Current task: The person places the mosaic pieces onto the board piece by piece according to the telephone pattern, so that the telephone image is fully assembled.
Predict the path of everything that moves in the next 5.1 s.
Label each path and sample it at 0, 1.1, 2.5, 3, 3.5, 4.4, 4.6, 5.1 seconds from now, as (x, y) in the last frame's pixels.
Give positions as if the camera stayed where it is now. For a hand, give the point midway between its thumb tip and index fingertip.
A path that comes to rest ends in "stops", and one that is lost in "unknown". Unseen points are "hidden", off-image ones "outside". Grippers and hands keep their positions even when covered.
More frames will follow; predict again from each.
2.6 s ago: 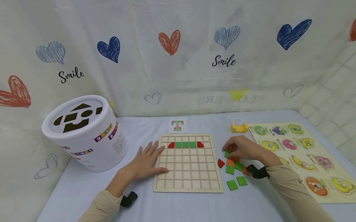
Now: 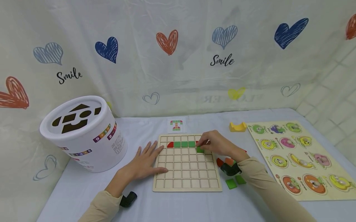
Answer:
green square tile: (231, 184) (231, 184) (230, 182) (230, 183) (229, 181) (183, 157) (177, 151) (170, 150)
right hand: (204, 149) (203, 150) (231, 188) (232, 189) (232, 185) (187, 157) (182, 151) (174, 149)

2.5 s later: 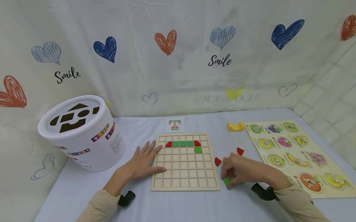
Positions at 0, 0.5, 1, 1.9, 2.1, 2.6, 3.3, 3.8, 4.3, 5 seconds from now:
green square tile: (228, 181) (228, 182) (227, 180) (182, 156) (176, 151) (169, 149) stops
right hand: (229, 186) (230, 187) (229, 184) (186, 156) (180, 150) (172, 148) (172, 150) (171, 150) (173, 151) (197, 154)

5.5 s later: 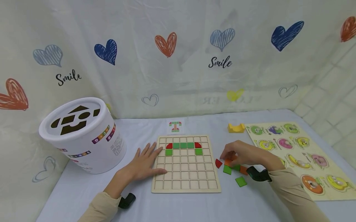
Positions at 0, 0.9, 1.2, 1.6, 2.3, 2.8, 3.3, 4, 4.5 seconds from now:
orange square tile: (228, 163) (228, 161) (227, 160) (214, 151) (185, 148) (183, 151) stops
right hand: (228, 164) (230, 163) (231, 163) (218, 154) (189, 148) (186, 152) (186, 152) (187, 153) (191, 153)

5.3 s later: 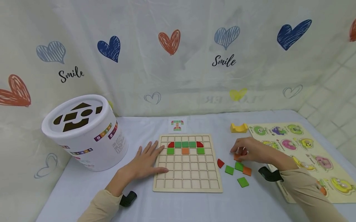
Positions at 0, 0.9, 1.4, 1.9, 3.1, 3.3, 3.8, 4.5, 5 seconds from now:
orange square tile: (238, 158) (236, 157) (234, 154) (210, 144) (186, 158) stops
right hand: (239, 159) (239, 159) (237, 156) (214, 146) (188, 159) (188, 158) (188, 158) (191, 162) (218, 163)

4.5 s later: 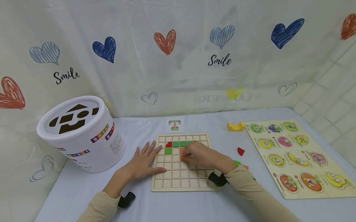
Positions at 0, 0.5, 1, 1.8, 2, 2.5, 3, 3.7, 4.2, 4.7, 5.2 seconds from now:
orange square tile: (246, 167) (246, 167) (245, 169) (240, 166) (240, 165) (241, 164) (239, 161) (193, 153) (184, 164) stops
right hand: (188, 161) (216, 162) (246, 168) (240, 168) (241, 166) (245, 167) (241, 163) (197, 155) (188, 165) stops

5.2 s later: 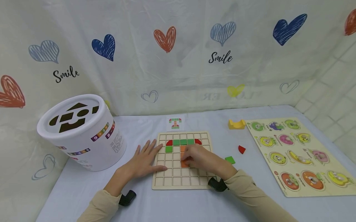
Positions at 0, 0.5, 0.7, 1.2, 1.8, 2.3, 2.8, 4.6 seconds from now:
red quarter-circle tile: (219, 160) (219, 160) (219, 160) (219, 160) (219, 160) (222, 159) (220, 155) (193, 164)
right hand: (188, 164) (188, 165) (188, 168) (213, 161) (223, 163) (226, 163) (223, 159) (195, 164)

